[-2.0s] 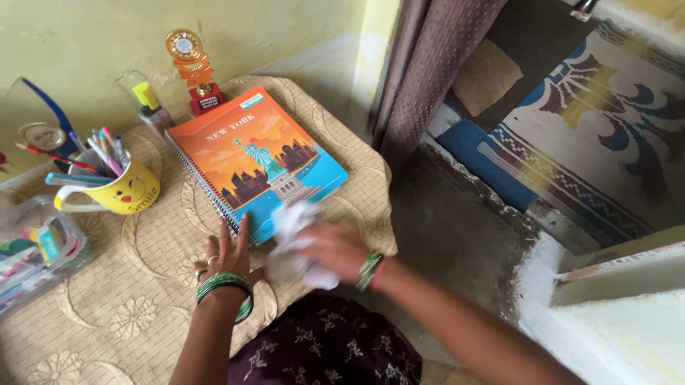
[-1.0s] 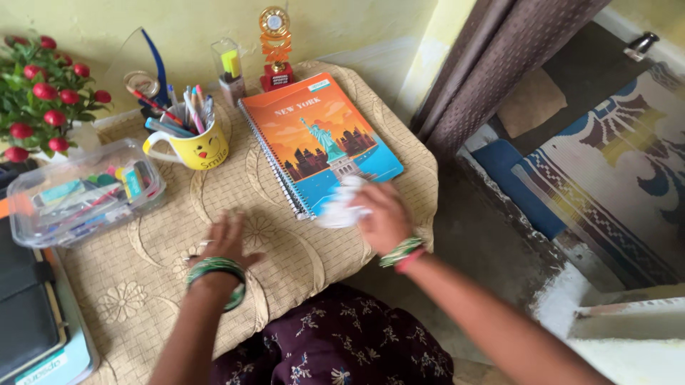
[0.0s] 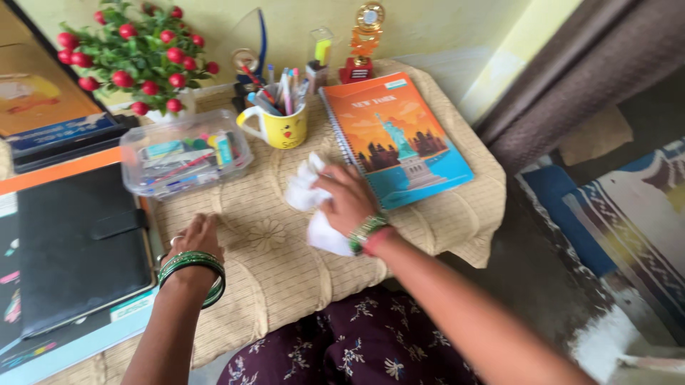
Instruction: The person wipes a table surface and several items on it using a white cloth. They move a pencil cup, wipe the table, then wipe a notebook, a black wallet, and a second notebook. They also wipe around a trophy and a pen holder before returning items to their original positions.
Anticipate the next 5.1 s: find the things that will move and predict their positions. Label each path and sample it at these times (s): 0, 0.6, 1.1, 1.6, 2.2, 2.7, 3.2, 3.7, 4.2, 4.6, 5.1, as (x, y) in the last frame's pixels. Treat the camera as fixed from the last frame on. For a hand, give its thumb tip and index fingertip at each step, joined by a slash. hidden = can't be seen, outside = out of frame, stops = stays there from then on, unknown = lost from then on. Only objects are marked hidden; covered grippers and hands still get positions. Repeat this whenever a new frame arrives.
white cloth: (316, 203) (301, 199) (247, 222) (331, 207) (360, 252) (373, 242) (435, 168) (382, 144) (369, 137) (421, 104) (431, 102)
left hand: (218, 249)/(215, 215) (192, 243)/(197, 203) (191, 243)/(201, 212) (235, 258)/(210, 209) (245, 255)/(228, 201) (285, 239)/(277, 209) (361, 194)/(351, 176) (371, 207)/(355, 165) (364, 187)/(344, 142) (369, 191)/(342, 139) (373, 197)/(345, 138)
right hand: (330, 204)/(318, 190) (311, 210)/(292, 191) (272, 232)/(248, 224) (346, 221)/(330, 198) (365, 243)/(354, 224) (384, 257)/(378, 245) (441, 164)/(442, 161) (382, 181)/(384, 159) (377, 165)/(369, 143) (420, 117)/(416, 94) (428, 106)/(417, 85)

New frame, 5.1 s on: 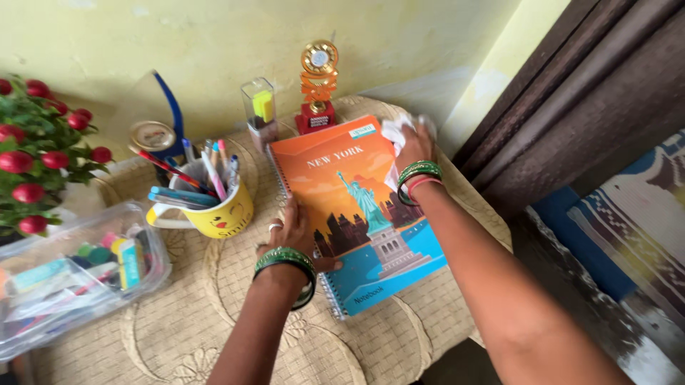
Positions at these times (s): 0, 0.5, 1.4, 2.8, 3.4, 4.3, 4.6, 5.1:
white cloth: (400, 139) (401, 139) (423, 164) (467, 248) (473, 245) (361, 263) (373, 250) (395, 241)
orange New York spiral notebook stack: (359, 212) (359, 212) (359, 212) (359, 212) (359, 212) (363, 180) (364, 178) (355, 176)
left hand: (341, 275)/(299, 200) (341, 269)/(301, 192) (340, 269)/(304, 197) (372, 301)/(341, 220) (360, 292)/(353, 230) (356, 243)/(367, 208) (353, 248)/(367, 209) (344, 248)/(361, 207)
right hand: (397, 144)/(382, 122) (395, 144)/(384, 124) (422, 179)/(412, 166) (479, 260)/(462, 246) (484, 270)/(461, 249) (388, 266)/(370, 257) (387, 274)/(365, 259) (411, 265)/(387, 244)

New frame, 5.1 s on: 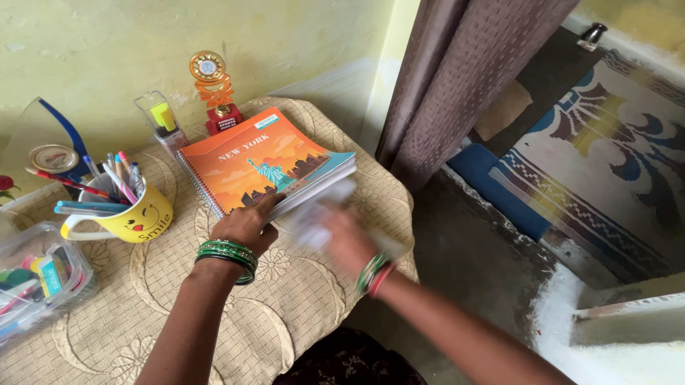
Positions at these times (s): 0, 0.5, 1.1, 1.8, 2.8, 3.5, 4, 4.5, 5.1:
white cloth: (321, 219) (323, 228) (313, 258) (305, 218) (316, 180) (256, 188) (301, 143) (307, 135) (327, 133)
orange New York spiral notebook stack: (264, 166) (268, 167) (273, 170) (273, 188) stops
left hand: (270, 232)/(282, 194) (271, 233)/(282, 198) (277, 236)/(288, 204) (288, 263)/(289, 230) (274, 250)/(241, 210) (253, 243)/(224, 213) (260, 246)/(219, 198) (261, 252)/(224, 199) (260, 240)/(221, 197)
right hand: (338, 238)/(315, 224) (350, 253)/(328, 230) (339, 267)/(300, 265) (338, 248)/(300, 231) (334, 194)/(332, 179) (267, 210)/(258, 189) (318, 162)/(305, 137) (289, 134)/(280, 129) (331, 145)/(327, 122)

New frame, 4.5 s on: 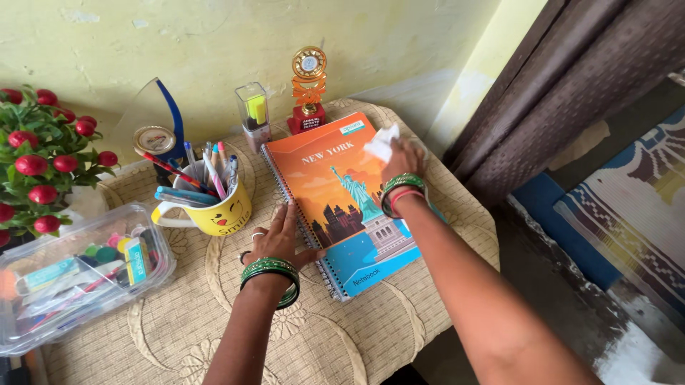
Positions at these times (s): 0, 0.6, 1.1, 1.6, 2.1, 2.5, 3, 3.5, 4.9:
white cloth: (385, 145) (403, 145) (252, 251) (289, 309) (319, 322) (259, 330) (232, 300) outside (154, 336)
left hand: (324, 261)/(291, 200) (323, 248)/(288, 198) (237, 304)/(221, 277) (236, 322)/(208, 267) (238, 342)/(200, 283) (253, 371)/(223, 301) (167, 355)/(158, 314) (90, 374)/(105, 326) (60, 379)/(95, 313)
right hand: (368, 142)/(358, 136) (406, 159)/(405, 134) (264, 297)/(231, 268) (327, 293)/(300, 299) (353, 334)/(315, 333) (294, 361)/(261, 349) (271, 322)/(242, 300) outside (154, 360)/(98, 355)

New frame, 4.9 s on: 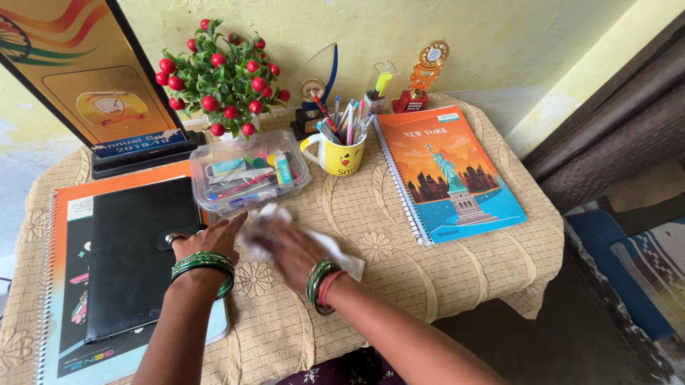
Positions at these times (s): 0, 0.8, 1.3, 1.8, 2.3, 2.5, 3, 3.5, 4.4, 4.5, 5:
white cloth: (287, 235) (293, 302) (325, 252) (351, 187) (334, 213) (309, 260) (367, 194) (335, 185) (298, 255) (339, 202) (340, 203)
left hand: (218, 248)/(244, 211) (235, 245)/(241, 229) (308, 168)/(301, 162) (307, 150)/(313, 140) (306, 150)/(309, 138) (306, 152)/(307, 139) (316, 146)/(308, 142) (318, 133)/(311, 125) (309, 166)/(304, 134) (303, 179)/(295, 142) (280, 196)/(285, 164)
right hand: (284, 253)/(251, 236) (304, 287)/(294, 297) (335, 251)/(327, 242) (349, 164)/(369, 148) (309, 234)/(323, 197) (292, 284)/(275, 265) (359, 210)/(352, 184) (333, 185)/(317, 167) (330, 267)/(293, 256) (350, 225)/(319, 202) (337, 214)/(323, 185)

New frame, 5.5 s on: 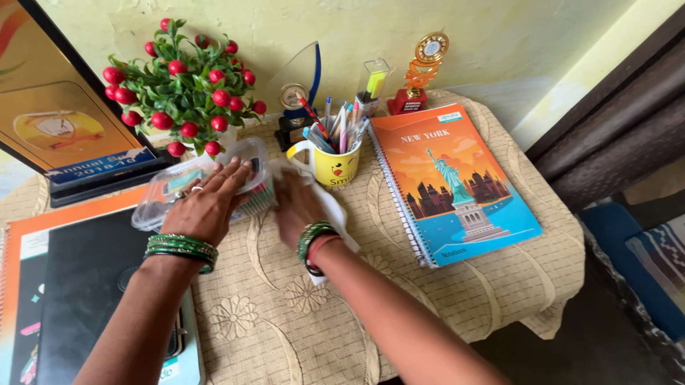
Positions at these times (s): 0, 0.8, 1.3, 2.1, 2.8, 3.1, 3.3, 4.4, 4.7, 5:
white cloth: (316, 203) (268, 294) (279, 251) (242, 337) (237, 340) (267, 297) (232, 355) (228, 315) (231, 324) outside
clear plastic stationery box: (205, 187) (216, 194) stops
left hand: (248, 194)/(248, 162) (258, 219)/(268, 185) (248, 232)/(254, 187) (213, 283)/(222, 254) (208, 278)/(216, 258) (214, 287)/(219, 261) (214, 287)/(223, 258) (190, 295)/(146, 249) (191, 291)/(143, 246) (188, 295)/(140, 249)
right hand: (279, 208)/(275, 185) (275, 313)/(228, 314) (282, 275)/(243, 266) (265, 358)/(197, 371) (267, 357)/(233, 357) (269, 335)/(239, 317) (251, 383)/outside outside/(178, 316) outside/(184, 320) outside

